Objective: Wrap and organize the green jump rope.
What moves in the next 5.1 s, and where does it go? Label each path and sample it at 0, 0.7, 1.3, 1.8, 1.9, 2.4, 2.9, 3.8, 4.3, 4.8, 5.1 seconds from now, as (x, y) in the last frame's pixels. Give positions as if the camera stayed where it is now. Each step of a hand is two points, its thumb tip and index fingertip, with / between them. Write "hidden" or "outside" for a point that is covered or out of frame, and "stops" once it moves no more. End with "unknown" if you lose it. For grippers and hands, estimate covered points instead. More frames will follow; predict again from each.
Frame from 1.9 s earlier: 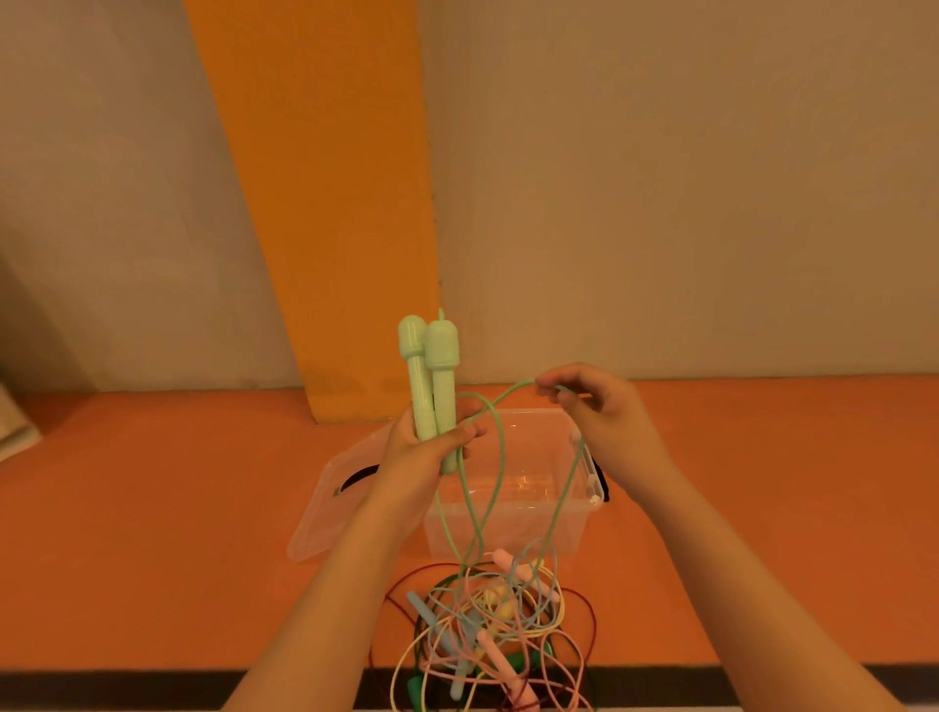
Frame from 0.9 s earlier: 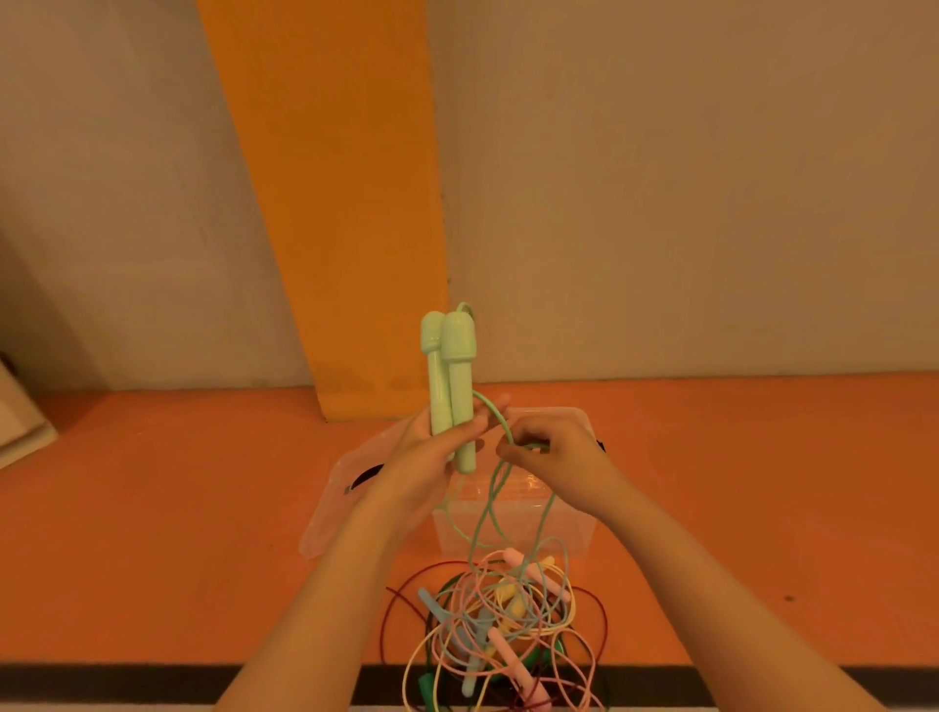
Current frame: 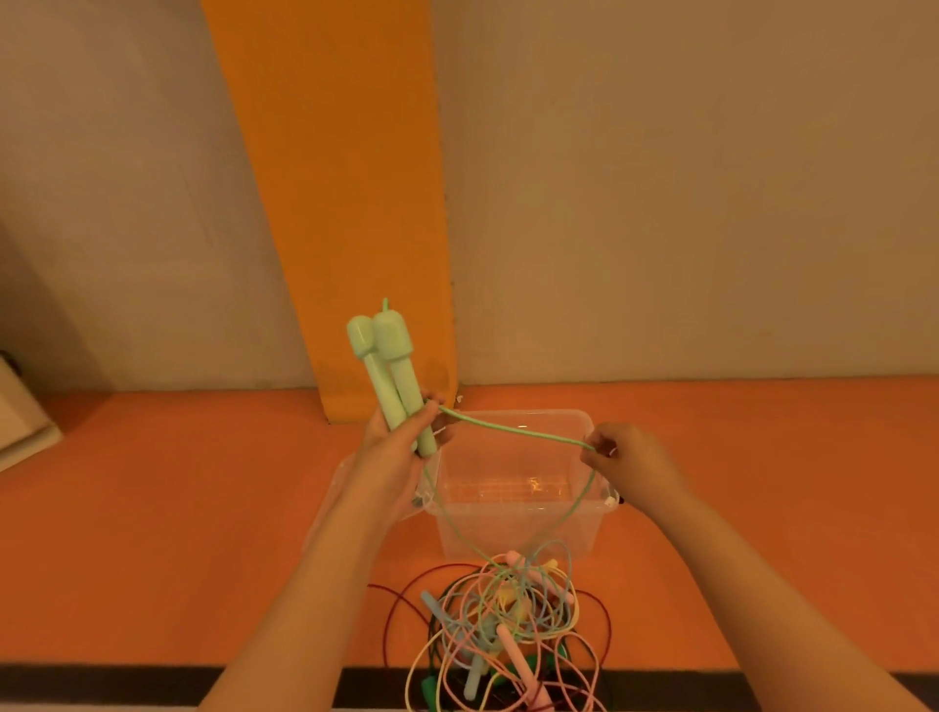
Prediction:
light green jump rope: (417, 408) (497, 419) (452, 412) (441, 419) (440, 420) (480, 423) (452, 420) (479, 425) (463, 425) (503, 438) (489, 441)
left hand: (438, 404)/(437, 395) (517, 448)/(517, 417) (478, 412)/(471, 402) (466, 418)/(461, 407) (465, 419)/(463, 405) (497, 457)/(489, 439) (480, 422)/(475, 408) (507, 446)/(497, 424) (494, 439)/(486, 414) (514, 478)/(514, 449) (518, 468)/(503, 448)
right hand: (584, 455)/(589, 457) (551, 386)/(539, 388) (494, 535)/(493, 518) (490, 508)/(479, 507) (488, 501)/(483, 512) (531, 380)/(520, 368) (486, 501)/(479, 483) (515, 448)/(504, 439) (510, 477)/(507, 495) (555, 383)/(543, 395) (555, 395)/(547, 406)

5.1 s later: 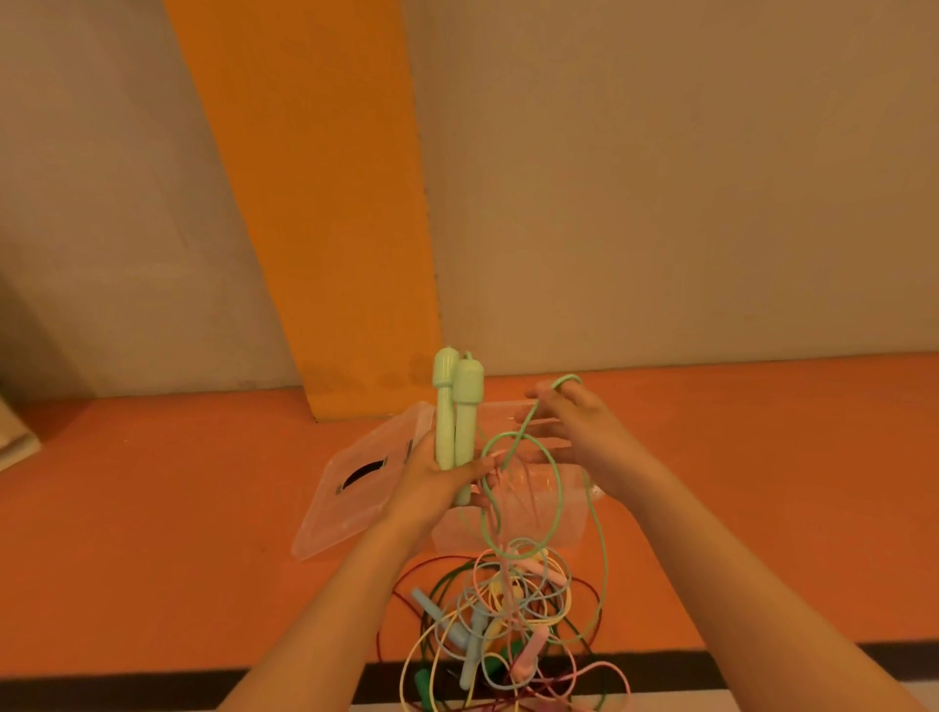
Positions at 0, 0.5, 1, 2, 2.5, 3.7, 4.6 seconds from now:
light green jump rope: (468, 435) (486, 435) (454, 431) (461, 422) (455, 423) (448, 422) (426, 423)
pink jump rope: (527, 612) (527, 612) (527, 612) (527, 612) (527, 612) (527, 612) (528, 589)
left hand: (498, 461)/(483, 442) (511, 476)/(495, 437) (482, 448)/(464, 415) (463, 437)/(446, 411) (479, 436)/(472, 411) (485, 434)/(468, 412) (458, 430)/(434, 406)
right hand: (533, 386)/(526, 397) (517, 438)/(513, 422) (554, 419)/(549, 412) (549, 392)/(546, 395) (527, 380)/(521, 382) (476, 496)/(517, 464) (534, 471)/(536, 472)

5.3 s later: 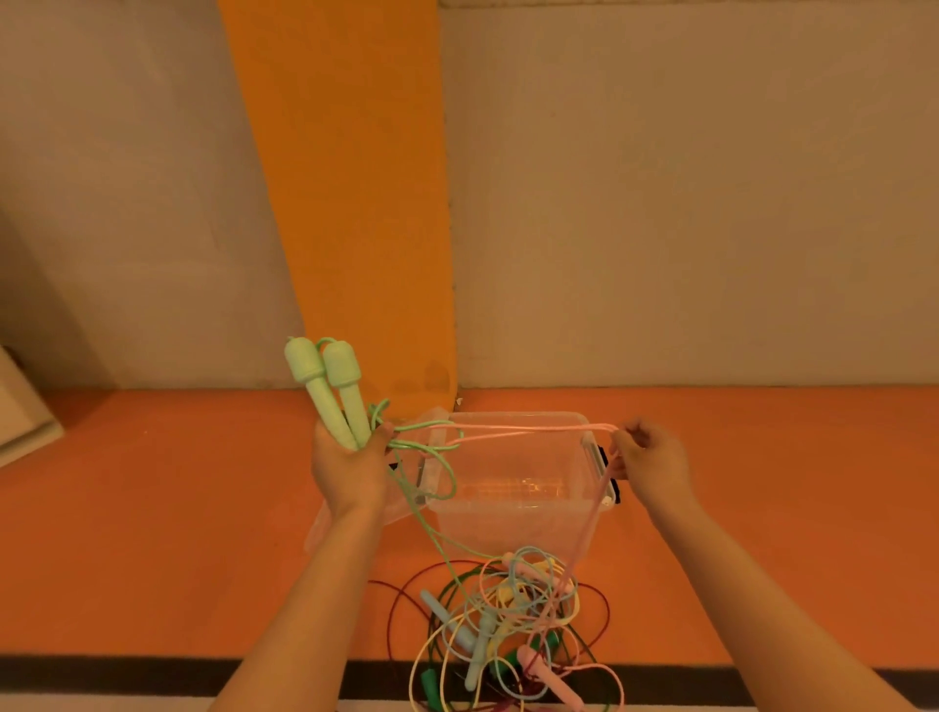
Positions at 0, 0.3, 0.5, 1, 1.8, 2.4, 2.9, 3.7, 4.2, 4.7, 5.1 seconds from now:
light green jump rope: (362, 429) (398, 422) (410, 420) (419, 422) (464, 432) (481, 428) (501, 433) (417, 420) (433, 412) (391, 406) (393, 419)
pink jump rope: (569, 558) (563, 560) (545, 587) (511, 581) (541, 614) stops
left hand: (389, 422)/(361, 406) (426, 421)/(406, 402) (438, 414)/(420, 397) (450, 420)/(434, 404) (497, 447)/(483, 414) (513, 445)/(504, 420) (532, 465)/(519, 427) (448, 422)/(441, 406) (461, 411)/(452, 398) (415, 400)/(399, 388) (415, 416)/(401, 401)
right hand: (621, 438)/(616, 446) (561, 464)/(549, 453) (504, 481)/(515, 436) (485, 464)/(497, 463) (518, 437)/(525, 428) (525, 427)/(519, 420) (536, 450)/(526, 414) (616, 437)/(610, 396) (587, 428)/(581, 424) (620, 405)/(611, 409) (620, 406)/(613, 407)

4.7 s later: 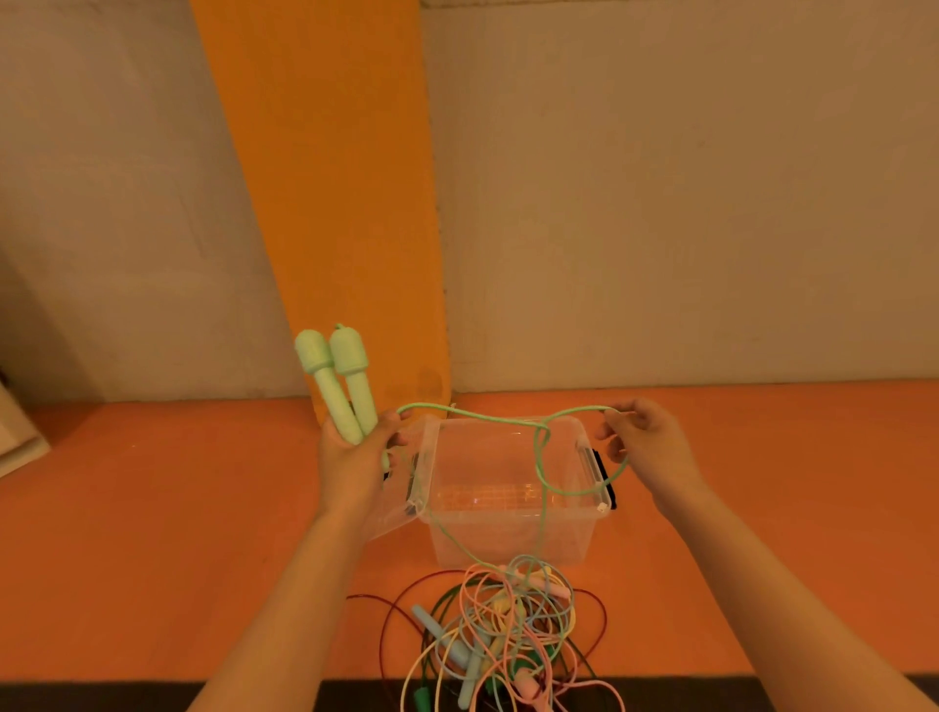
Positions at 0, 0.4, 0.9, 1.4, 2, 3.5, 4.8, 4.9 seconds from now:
light green jump rope: (370, 420) (372, 433) (390, 426) (423, 432) (484, 442) (469, 452) (532, 498) (531, 498)
left hand: (395, 413)/(378, 401) (396, 429)/(380, 414) (415, 419)/(395, 389) (442, 438)/(441, 423) (512, 456)/(513, 447) (465, 462)/(465, 440) (506, 439)/(515, 457) (500, 435)/(517, 447)
right hand: (610, 412)/(601, 417) (610, 414)/(603, 415) (591, 406)/(585, 394) (595, 420)/(587, 402) (586, 398)/(596, 383) (580, 393)/(560, 416) (569, 402)/(556, 415) (553, 417)/(550, 412)

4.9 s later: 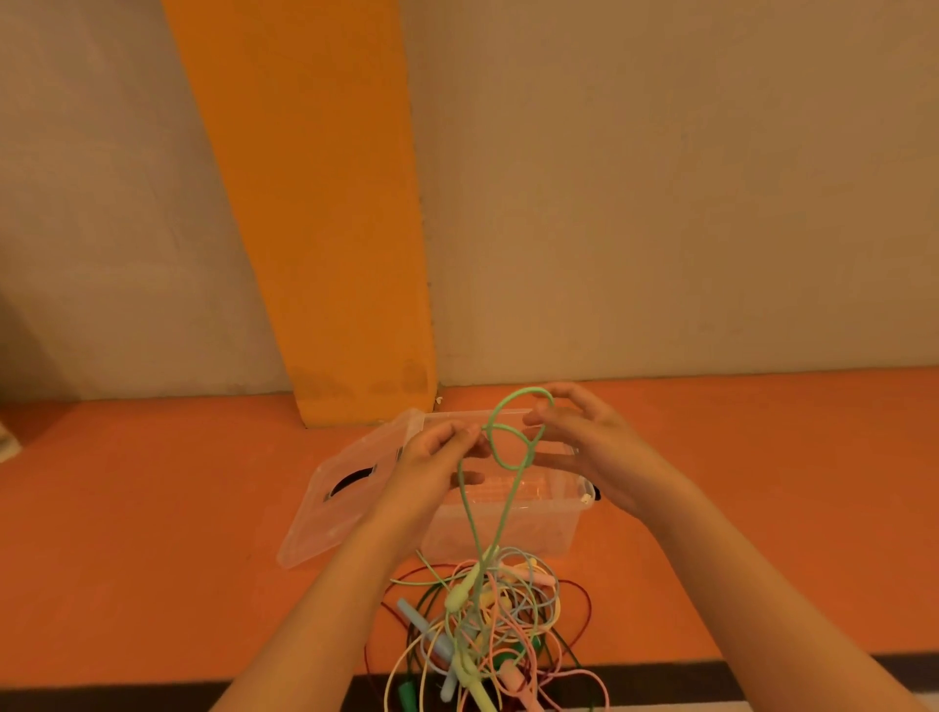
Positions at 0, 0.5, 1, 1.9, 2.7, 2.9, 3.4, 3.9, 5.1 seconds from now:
light green jump rope: (509, 492) (474, 501) (507, 483) (496, 512) (470, 506) (489, 515) (473, 517) (473, 545) (464, 556)
left hand: (478, 428)/(495, 440) (472, 410)/(487, 429) (424, 394)/(427, 406) (479, 452)/(484, 483) (445, 420)/(441, 395) (488, 453)/(482, 420) (450, 430)/(446, 429) (481, 499)/(479, 463) (497, 479)/(496, 476)
right hand: (530, 409)/(528, 404) (494, 423)/(485, 433) (575, 353)/(591, 400) (541, 417)/(546, 427) (489, 462)/(495, 472) (480, 460)/(483, 459) (482, 478)/(480, 480) (481, 480)/(481, 471) (496, 477)/(498, 477)

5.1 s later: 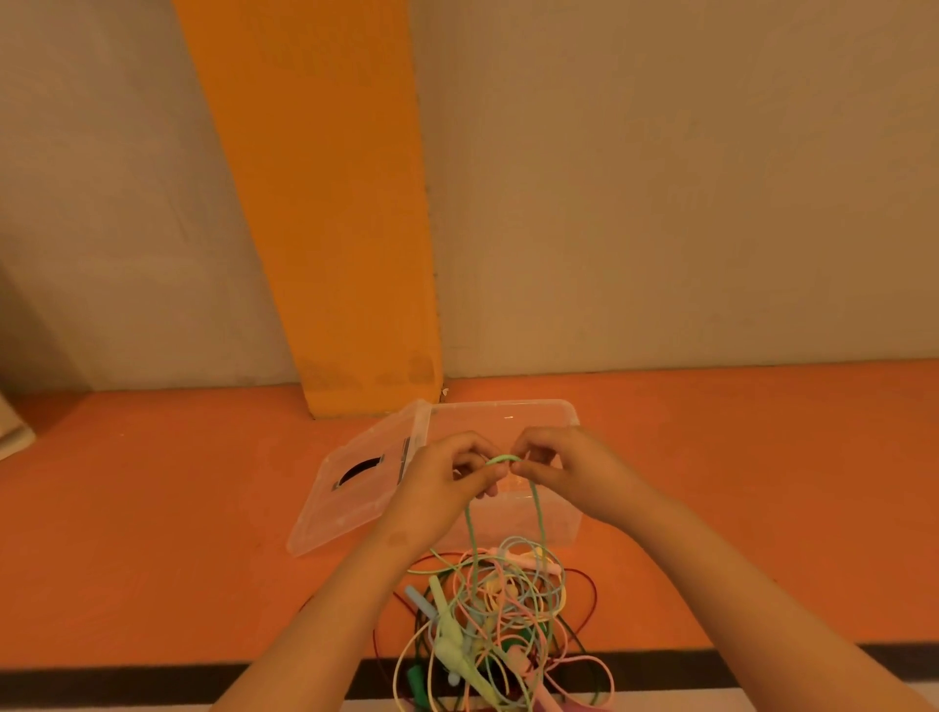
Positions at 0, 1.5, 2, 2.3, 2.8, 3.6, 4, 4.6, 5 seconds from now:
light green jump rope: (474, 540) (505, 505) (496, 504) (513, 499) (484, 525) (495, 512) (496, 504) (497, 511) (469, 520)
left hand: (507, 465)/(506, 462) (524, 458)/(503, 439) (512, 445)/(527, 466) (514, 455)/(533, 467) (522, 461)/(532, 494) (497, 437)/(517, 452) (515, 467)/(528, 466) (518, 460)/(531, 457) (512, 443)/(523, 436)
right hand: (506, 464)/(507, 464) (513, 410)/(503, 434) (503, 440)/(500, 456) (515, 406)/(507, 415) (484, 443)/(489, 457) (489, 436)/(497, 467) (514, 385)/(504, 386) (508, 390)/(497, 393) (482, 419)/(478, 438)

